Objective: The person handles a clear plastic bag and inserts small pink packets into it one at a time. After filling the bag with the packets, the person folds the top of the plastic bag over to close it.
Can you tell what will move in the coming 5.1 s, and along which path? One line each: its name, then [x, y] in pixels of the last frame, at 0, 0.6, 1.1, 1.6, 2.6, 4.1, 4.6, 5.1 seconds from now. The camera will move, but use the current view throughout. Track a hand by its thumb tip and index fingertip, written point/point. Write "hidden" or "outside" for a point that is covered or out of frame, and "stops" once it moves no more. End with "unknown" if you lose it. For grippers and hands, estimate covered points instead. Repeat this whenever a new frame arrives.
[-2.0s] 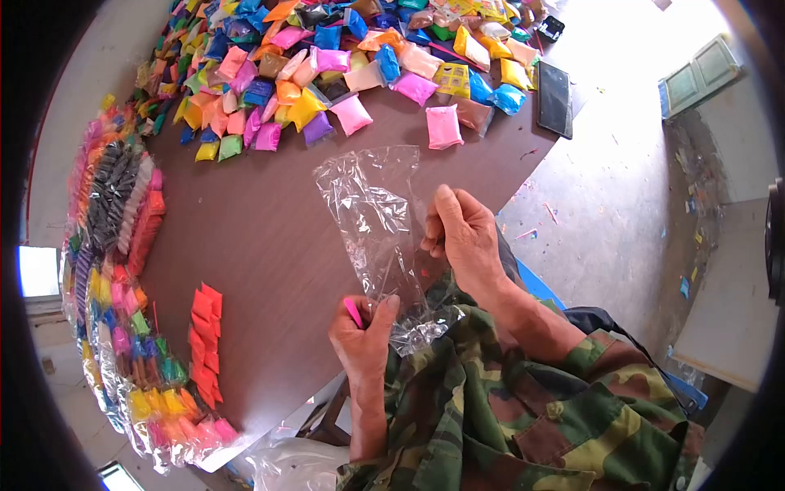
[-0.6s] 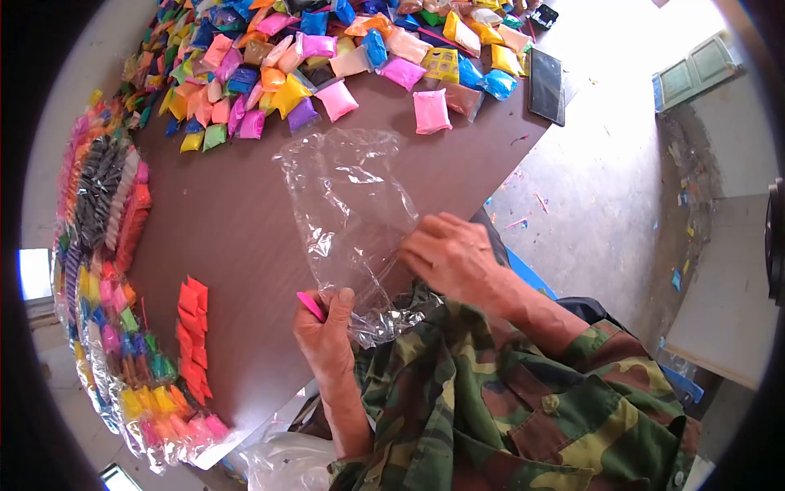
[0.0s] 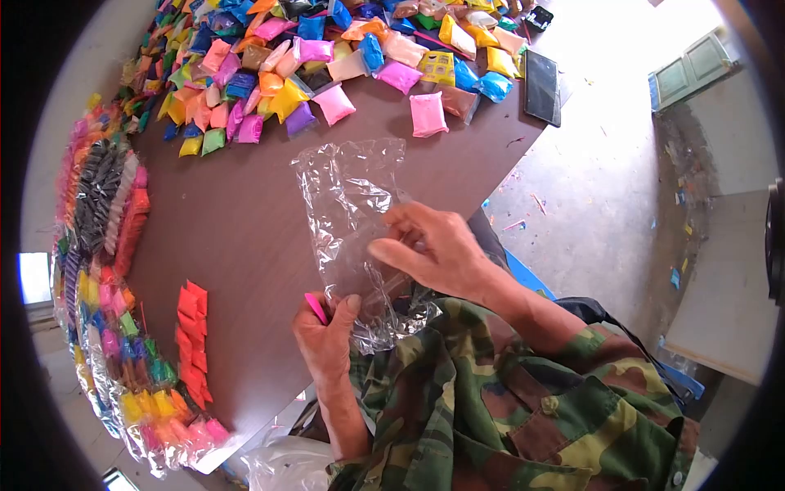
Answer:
clear plastic bag: [361, 239] [569, 202] [596, 219] [388, 244] [382, 268] [395, 280] stops
small pink plastic tool: [316, 308] [405, 282] [485, 268] [322, 266] [280, 297] stops
left hand: [354, 295]/[339, 306] [399, 278]/[386, 261] [482, 266]/[488, 250] [346, 259]/[356, 258] [302, 276]/[307, 276] [311, 279]/[303, 272] [304, 279]/[303, 269] [309, 282]/[309, 281]
right hand: [385, 241]/[390, 235] [618, 152]/[604, 161] [643, 162]/[627, 161] [432, 269]/[435, 277] [381, 249]/[379, 254] [376, 269]/[387, 253] [373, 285]/[381, 267] [385, 232]/[393, 241]

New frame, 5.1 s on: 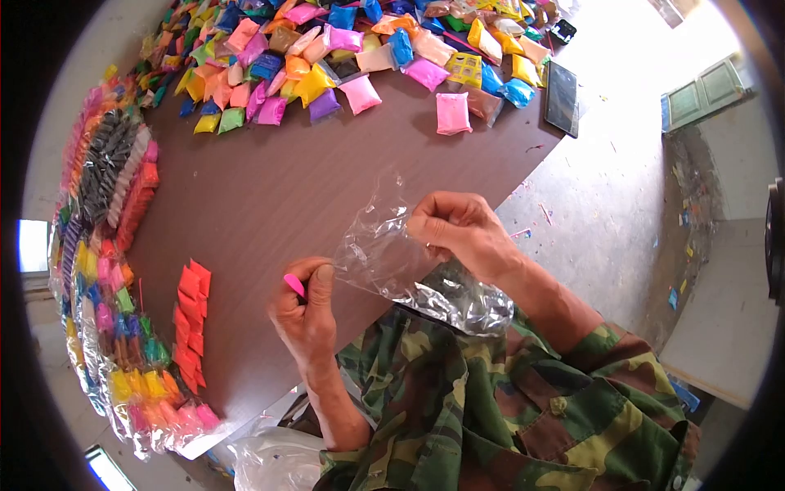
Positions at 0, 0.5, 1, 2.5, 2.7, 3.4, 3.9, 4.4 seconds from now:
clear plastic bag: [415, 268] [418, 267] [410, 275] [404, 272] [399, 275] [414, 283] [419, 281] [422, 282]
small pink plastic tool: [296, 285] [276, 286] [273, 290] [274, 299] [279, 301] [369, 220] [390, 206] [389, 201]
left hand: [324, 268]/[324, 267] [301, 271]/[307, 266] [296, 277]/[300, 276] [296, 287]/[300, 287] [300, 288]/[300, 288] [366, 231]/[363, 225] [388, 214]/[381, 220] [387, 211]/[384, 215]
right hand: [409, 222]/[416, 233] [458, 172]/[459, 191] [420, 208]/[422, 203] [434, 199]/[431, 195] [418, 230]/[409, 219] [406, 269]/[402, 250] [412, 267]/[408, 250] [415, 265]/[409, 251]

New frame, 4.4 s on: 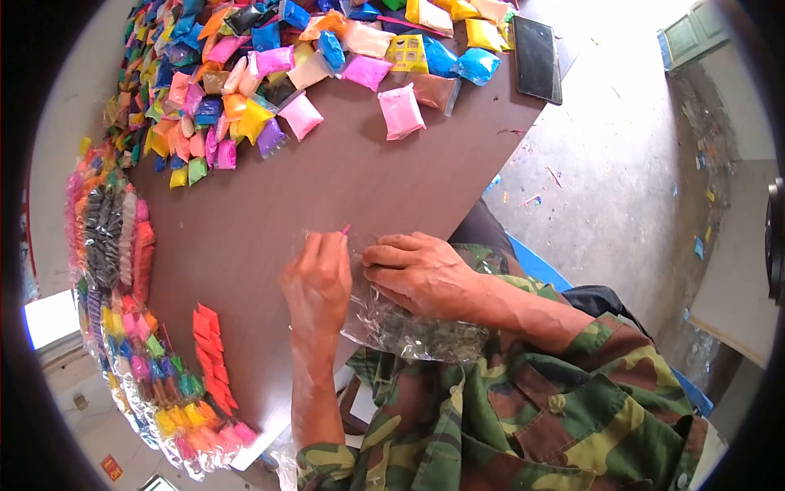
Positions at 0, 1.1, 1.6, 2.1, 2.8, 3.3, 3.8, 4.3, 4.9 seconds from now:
clear plastic bag: [392, 307] [386, 309] [379, 310] [388, 310] [388, 308] [383, 308] [364, 298] [374, 295] [291, 364]
small pink plastic tool: [345, 231] [308, 276] [290, 268] [313, 261] [293, 235] [273, 241] [283, 315] [301, 321] [259, 459]
left hand: [344, 242]/[342, 246] [305, 285]/[300, 277] [286, 278]/[283, 273] [305, 274]/[302, 265] [292, 247]/[291, 244] [270, 254]/[267, 250] [276, 325]/[275, 326] [296, 326]/[302, 324] [258, 452]/[248, 449]
right hand: [385, 289]/[375, 277] [351, 278]/[326, 250] [351, 289]/[322, 241] [354, 294]/[332, 236] [353, 291]/[329, 249] [355, 295]/[329, 249] [371, 309]/[342, 270] [352, 339]/[357, 320] [335, 380]/[298, 380]

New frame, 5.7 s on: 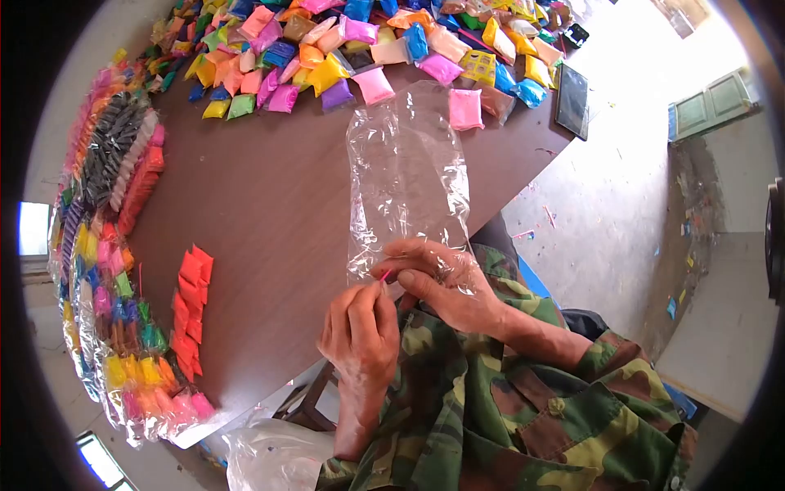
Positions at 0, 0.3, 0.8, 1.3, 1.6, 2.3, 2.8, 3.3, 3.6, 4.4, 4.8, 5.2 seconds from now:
clear plastic bag: [408, 190] [415, 195] [421, 196] [403, 192] [391, 205] [408, 195] [383, 191] [335, 218] [343, 220] [355, 218] [348, 221] [352, 197]
small pink plastic tool: [385, 275] [351, 266] [334, 262] [369, 259] [380, 242] [273, 190] [308, 221] [345, 252] [354, 257] [380, 264] [347, 241] [393, 234]
left hand: [378, 286]/[374, 287] [350, 277]/[347, 276] [336, 275]/[333, 279] [358, 271]/[352, 271] [368, 248]/[362, 245] [267, 197]/[265, 201] [438, 280]/[426, 270] [338, 260]/[331, 258] [347, 265]/[342, 262] [374, 271]/[368, 271] [343, 249]/[338, 253] [392, 240]/[387, 241]
right hand: [403, 274]/[385, 249] [399, 274]/[380, 244] [399, 275]/[378, 246] [401, 276]/[375, 261] [421, 285]/[398, 284] [454, 262]/[436, 265] [375, 277]/[360, 260] [407, 294]/[393, 275] [435, 295]/[415, 282] [437, 298]/[428, 289] [437, 296]/[431, 288] [429, 290]/[426, 278]

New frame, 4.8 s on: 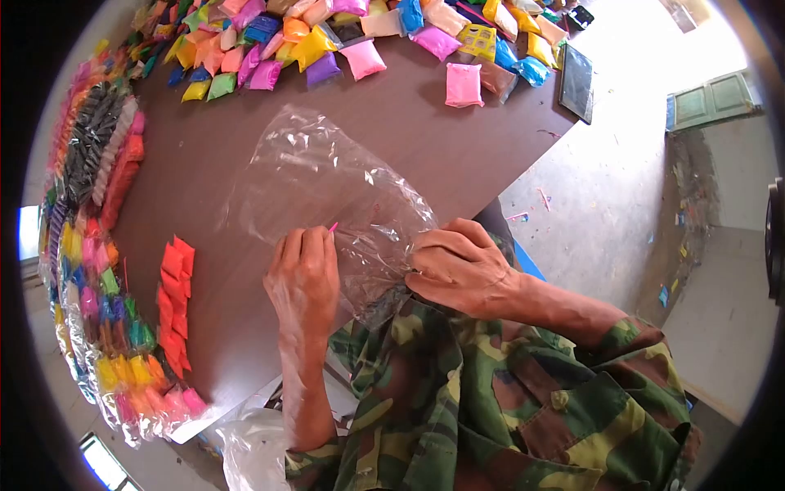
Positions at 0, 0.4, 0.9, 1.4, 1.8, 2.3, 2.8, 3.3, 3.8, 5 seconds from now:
clear plastic bag: [334, 206] [338, 179] [336, 176] [334, 173] [337, 179] [335, 179] stops
small pink plastic tool: [334, 228] [383, 220] [385, 200] [373, 185] [371, 188] [367, 190] [378, 217] [371, 219] [365, 216] hidden
left hand: [329, 237]/[324, 241] [382, 227]/[376, 228] [372, 209]/[372, 211] [369, 194]/[365, 194] [366, 193]/[363, 191] [364, 197]/[359, 196] [364, 220]/[360, 219] [359, 224]/[356, 224] [360, 225]/[357, 226] [396, 188]/[394, 185]
right hand: [431, 287]/[425, 279] [423, 281]/[420, 268] [423, 276]/[418, 268] [423, 273]/[413, 265] [424, 272]/[411, 261] [427, 273]/[411, 262] [423, 272]/[409, 259] [426, 272]/[410, 261] [424, 271]/[411, 260] [433, 275]/[416, 265]

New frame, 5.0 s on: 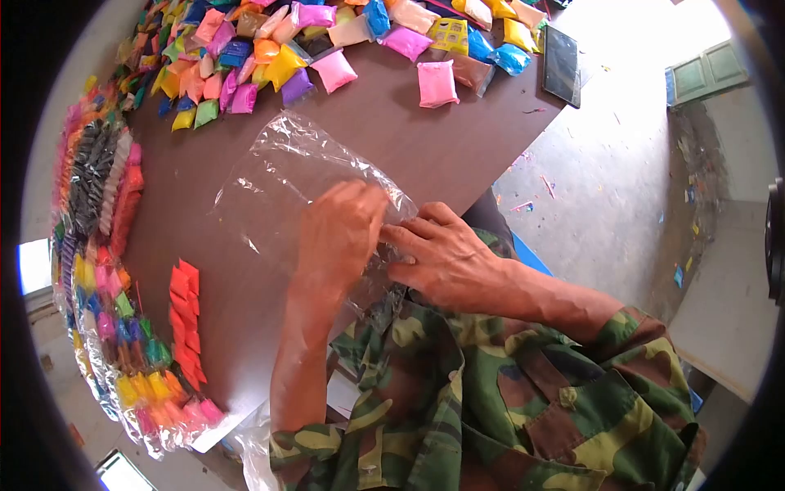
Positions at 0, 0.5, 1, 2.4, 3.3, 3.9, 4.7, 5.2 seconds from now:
clear plastic bag: [313, 200] [312, 198] [312, 199] [364, 204] [360, 186] [370, 179] [676, 76] [654, 66]
small pink plastic tool: hidden [386, 194] [384, 194] [378, 192] [403, 189] [397, 179] [378, 210] [345, 221]
left hand: [373, 198]/[372, 195] [377, 194]/[371, 198] [379, 194]/[372, 194] [374, 201]/[369, 199] [398, 198]/[391, 199] [390, 190]/[385, 191] [372, 220]/[364, 225] [337, 229]/[332, 234]
right hand: [419, 281]/[401, 272] [414, 273]/[399, 266] [417, 273]/[399, 265] [446, 185]/[452, 179] [454, 195]/[457, 175] [453, 196]/[461, 193] [723, 95]/[734, 103] [699, 61]/[709, 73]

